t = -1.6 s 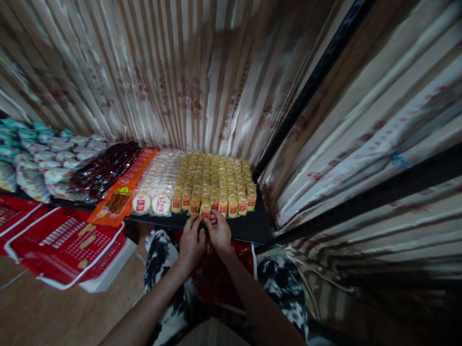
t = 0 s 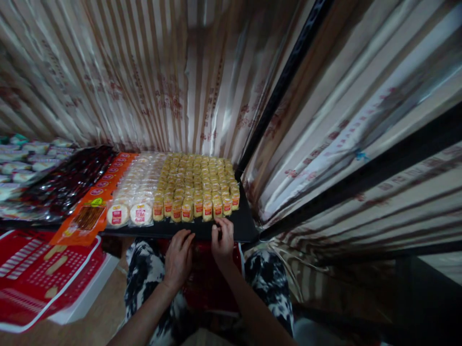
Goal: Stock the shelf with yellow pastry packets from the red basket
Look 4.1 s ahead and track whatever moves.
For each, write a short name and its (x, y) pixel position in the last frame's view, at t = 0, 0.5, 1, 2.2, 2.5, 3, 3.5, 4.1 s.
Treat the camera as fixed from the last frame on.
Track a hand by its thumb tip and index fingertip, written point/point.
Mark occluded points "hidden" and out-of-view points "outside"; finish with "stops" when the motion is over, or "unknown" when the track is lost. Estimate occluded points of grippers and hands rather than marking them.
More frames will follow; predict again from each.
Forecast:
left hand: (187, 245)/(194, 235) (189, 234)/(196, 222) (181, 217)/(161, 205) (182, 209)/(168, 198) (182, 209)/(168, 198) (182, 209)/(168, 197) (182, 211)/(166, 199) (186, 233)/(191, 222)
right hand: (216, 227)/(214, 218) (225, 218)/(226, 207) (177, 195)/(176, 183) (163, 173)/(168, 165) (164, 171)/(170, 164) (169, 165)/(174, 160) (189, 217)/(193, 202) (190, 211)/(195, 193)

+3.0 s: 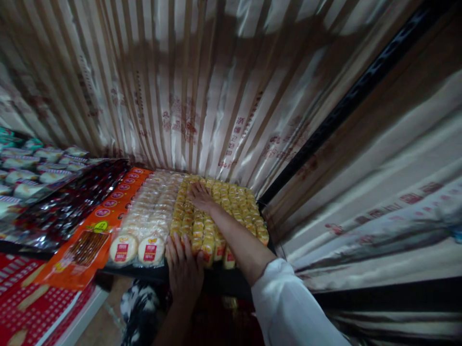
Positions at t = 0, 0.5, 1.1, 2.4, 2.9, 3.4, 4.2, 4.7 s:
left hand: (200, 252)/(187, 237) (199, 255)/(184, 239) (202, 287)/(209, 271) (219, 274)/(224, 256) (220, 274)/(223, 255) (219, 277)/(224, 256) (231, 283)/(237, 265) (233, 280)/(236, 262)
right hand: (187, 192)/(191, 184) (209, 267)/(214, 246) (208, 255)/(216, 233) (220, 233)/(214, 225) (218, 211)/(215, 206) (234, 214)/(229, 206) (238, 274)/(231, 256) (230, 237)/(225, 228)

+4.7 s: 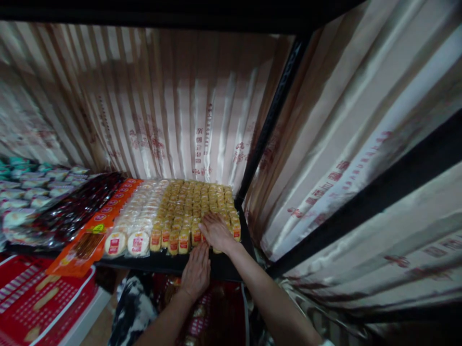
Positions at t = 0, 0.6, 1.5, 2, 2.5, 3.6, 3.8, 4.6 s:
left hand: (207, 261)/(210, 246) (205, 263)/(209, 246) (213, 271)/(223, 257) (216, 265)/(220, 249) (217, 262)/(221, 249) (217, 259)/(220, 246) (217, 258)/(220, 246) (215, 262)/(219, 248)
right hand: (200, 223)/(200, 219) (210, 207)/(207, 203) (227, 263)/(217, 247) (229, 259)/(221, 247) (212, 223)/(211, 218) (203, 195)/(208, 191) (202, 191)/(207, 187) (234, 253)/(230, 238)

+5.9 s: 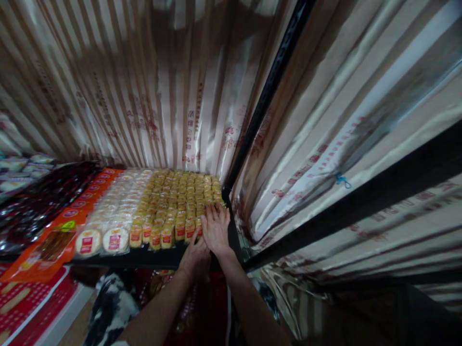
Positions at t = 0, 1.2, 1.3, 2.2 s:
right hand: (204, 215)/(207, 204) (195, 193)/(203, 189) (197, 190)/(203, 186) (220, 178)/(223, 171)

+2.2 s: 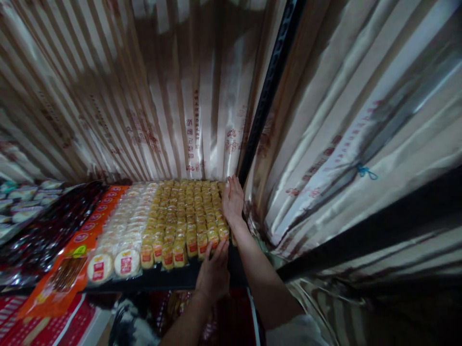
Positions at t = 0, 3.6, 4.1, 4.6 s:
left hand: (228, 270)/(228, 248) (237, 268)/(240, 246) (235, 268)/(242, 246) (238, 267)/(237, 247)

